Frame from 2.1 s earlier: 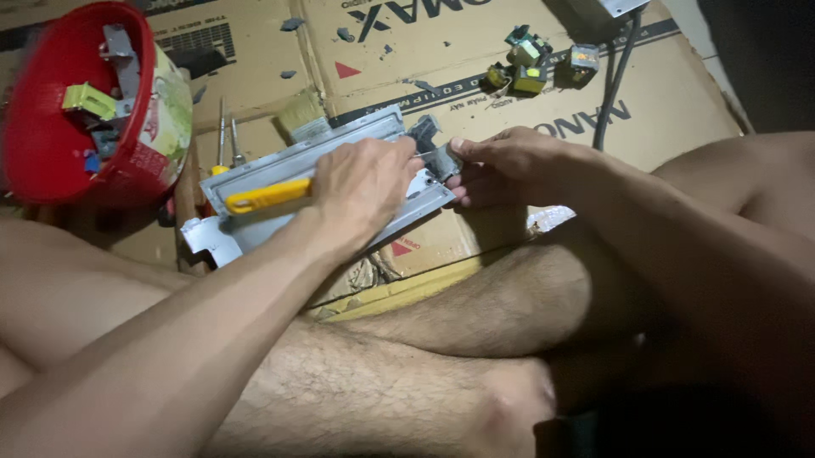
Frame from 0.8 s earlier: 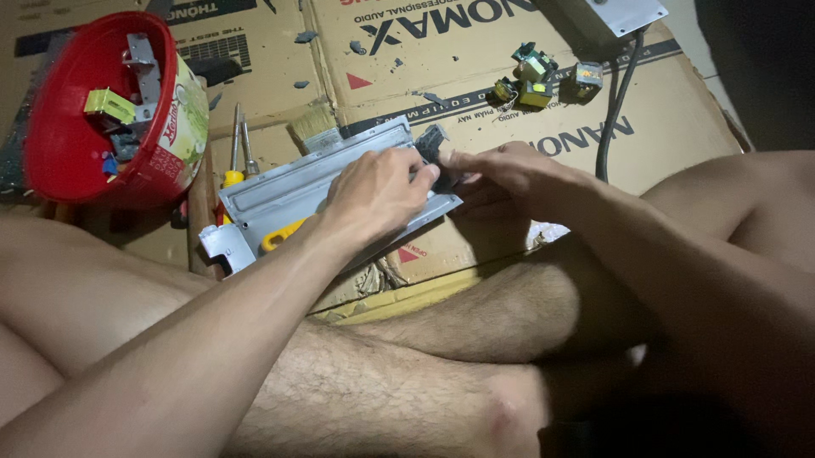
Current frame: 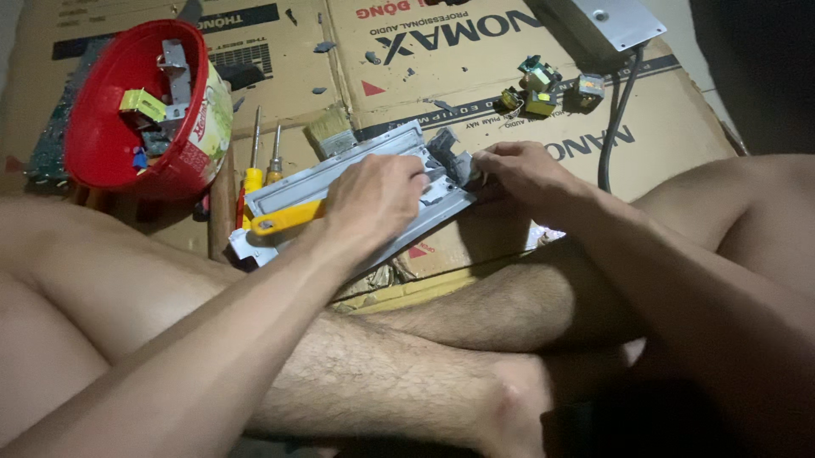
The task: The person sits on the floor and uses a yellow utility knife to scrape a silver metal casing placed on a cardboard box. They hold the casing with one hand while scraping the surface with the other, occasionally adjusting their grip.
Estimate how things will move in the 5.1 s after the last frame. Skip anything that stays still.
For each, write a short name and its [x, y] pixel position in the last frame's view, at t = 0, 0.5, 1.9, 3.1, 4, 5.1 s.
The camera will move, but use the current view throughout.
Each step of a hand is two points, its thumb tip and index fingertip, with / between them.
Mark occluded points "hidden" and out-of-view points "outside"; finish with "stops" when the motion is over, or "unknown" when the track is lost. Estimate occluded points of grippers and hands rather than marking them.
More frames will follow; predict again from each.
yellow-handled knife: [309, 212] [333, 185] [337, 196] [322, 199] [285, 191] [204, 195]
silver metal casing: [331, 201] [341, 210] [341, 213] [336, 210] [399, 188] [475, 176]
left hand: [422, 184]/[426, 196] [435, 167]/[427, 184] [438, 177]/[428, 190] [424, 165]/[413, 181] [377, 158]/[390, 154] [336, 157]/[327, 188]
right hand: [460, 160]/[456, 163] [471, 161]/[465, 171] [473, 163]/[463, 173] [463, 160]/[458, 173] [414, 184]/[417, 190] [390, 224]/[433, 132]

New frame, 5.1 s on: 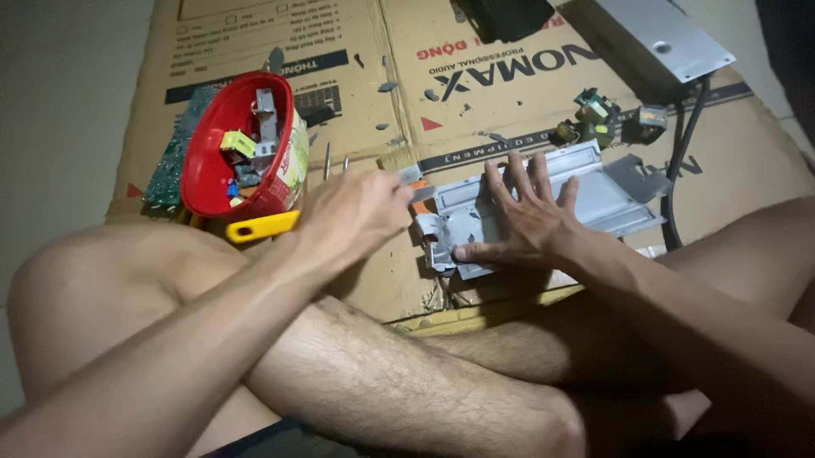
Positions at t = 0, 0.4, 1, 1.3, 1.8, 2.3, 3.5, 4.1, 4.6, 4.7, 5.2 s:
yellow-handled knife: [290, 223] [313, 194] [333, 177] [333, 183] [343, 163] [347, 159] [328, 173] [338, 173] [343, 164] [350, 154] [372, 144]
left hand: [402, 190]/[392, 217] [404, 211]/[390, 224] [423, 197]/[399, 214] [429, 199]/[403, 220] [421, 203]/[402, 207] [430, 203]/[407, 211] [422, 204]/[399, 214] [435, 206]/[408, 217] [418, 215]/[396, 224] [418, 200]/[400, 212] [420, 195]/[410, 204]
right hand: [448, 251]/[490, 163] [447, 254]/[488, 162] [447, 257]/[490, 167] [449, 258]/[489, 166] [449, 259]/[488, 166] [453, 256]/[489, 166] [468, 250]/[488, 166] stops

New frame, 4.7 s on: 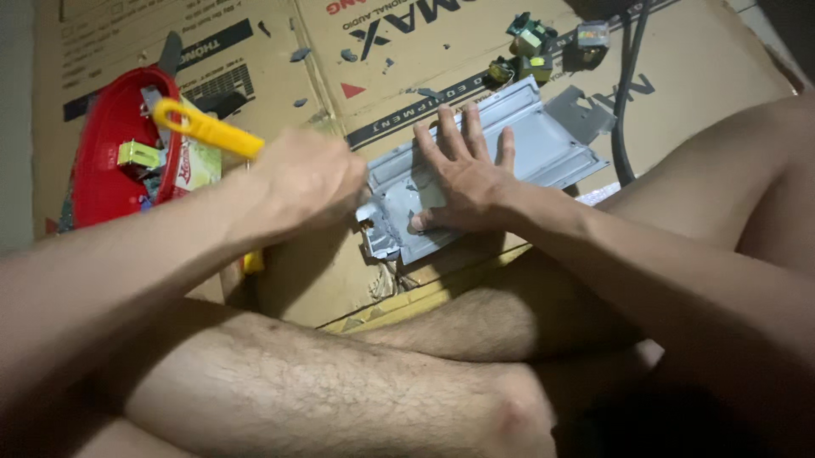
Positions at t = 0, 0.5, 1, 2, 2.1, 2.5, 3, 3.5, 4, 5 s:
yellow-handled knife: [250, 146] [279, 128] [262, 136] [210, 157] [216, 161] [219, 182] [230, 194] [208, 225] [216, 209] [197, 177]
left hand: [343, 182]/[326, 199] [349, 174]/[339, 186] [356, 182]/[343, 196] [323, 196]/[315, 198] [328, 197]/[320, 202] [344, 199]/[326, 207] [350, 211]/[327, 229] [348, 211]/[332, 233] [348, 214]/[332, 237] [354, 198]/[338, 212]

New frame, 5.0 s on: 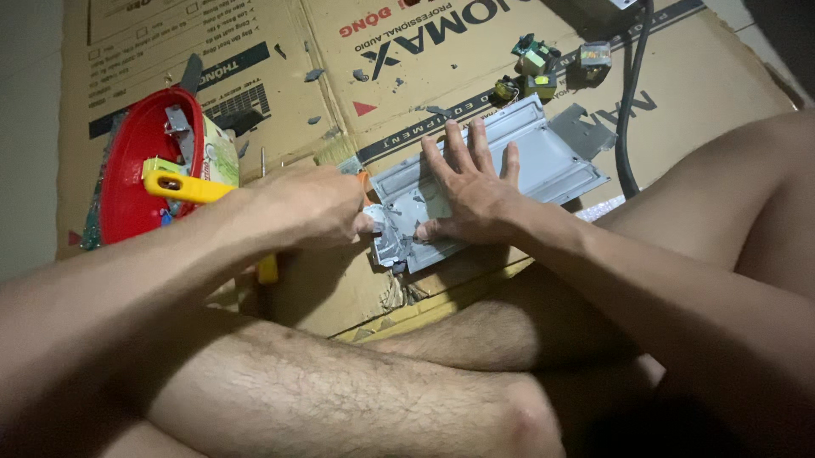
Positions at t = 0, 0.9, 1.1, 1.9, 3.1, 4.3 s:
yellow-handled knife: [219, 192] [241, 199] [244, 200] [242, 188] [274, 134] [257, 224]
left hand: [366, 212]/[350, 226] [359, 214]/[342, 228] [356, 215]/[335, 233] [349, 199]/[334, 221] [337, 179]/[333, 184] [382, 200]/[370, 222]
right hand: [414, 235]/[425, 143] [412, 233]/[424, 140] [413, 233]/[424, 140] [413, 232]/[425, 140] [413, 233]/[425, 140] [397, 201]/[400, 201]

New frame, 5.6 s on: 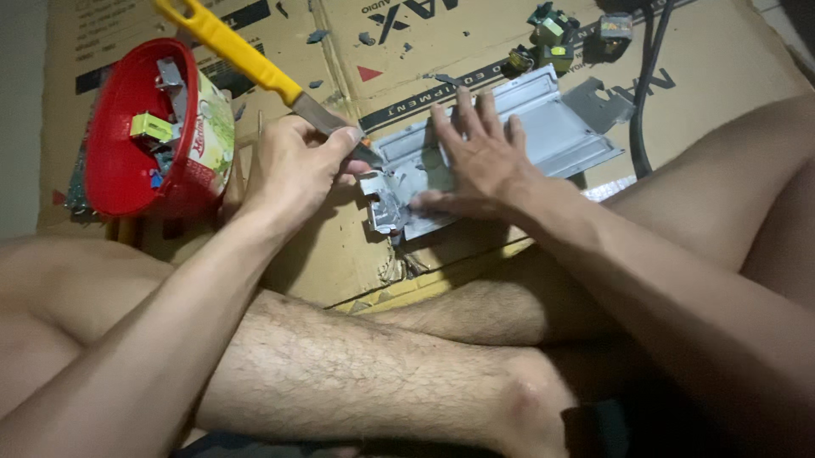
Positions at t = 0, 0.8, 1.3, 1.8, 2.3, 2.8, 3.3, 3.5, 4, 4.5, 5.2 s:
yellow-handled knife: [280, 85] [380, 80] [375, 73] [378, 66] [358, 76] [375, 75] [353, 91] [357, 73] [356, 74] [380, 67] [341, 84]
left hand: [356, 131]/[351, 130] [386, 152]/[380, 166] [388, 144]/[379, 157] [387, 150]/[378, 165] [386, 146]/[381, 167] [395, 158]/[387, 173] [389, 168]/[380, 184] [384, 145]/[380, 158] [383, 144]/[379, 162] [391, 151]/[382, 171] [376, 151]/[378, 162]
right hand: [410, 204]/[432, 109] [408, 221]/[432, 106] [411, 219]/[433, 105] [405, 211]/[436, 112] stops

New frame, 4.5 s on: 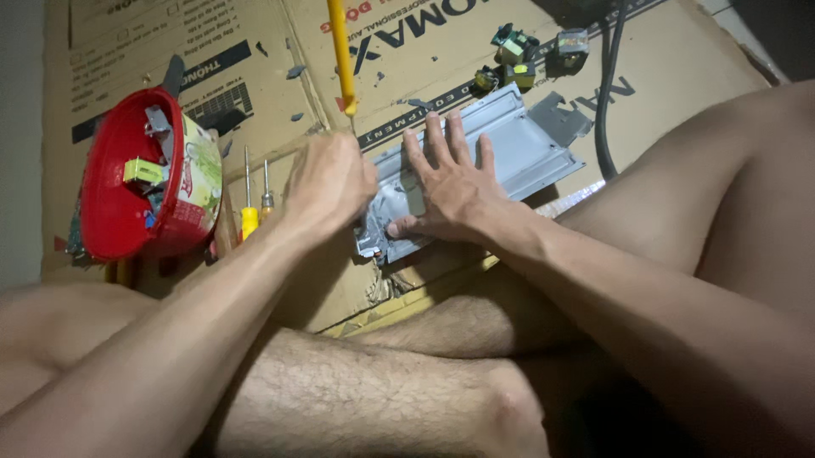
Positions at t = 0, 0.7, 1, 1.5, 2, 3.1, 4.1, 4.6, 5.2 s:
yellow-handled knife: [349, 99] [312, 120] [326, 155] [322, 150] [326, 148] [334, 151] [311, 144] [304, 140] [303, 142]
left hand: [366, 176]/[361, 195] [349, 179]/[354, 188] [357, 183]/[351, 197] [376, 176]/[348, 180] [371, 182]/[350, 191] [358, 187]/[345, 190] [346, 173]/[352, 176] [344, 175]/[344, 198] [343, 181]/[342, 205]

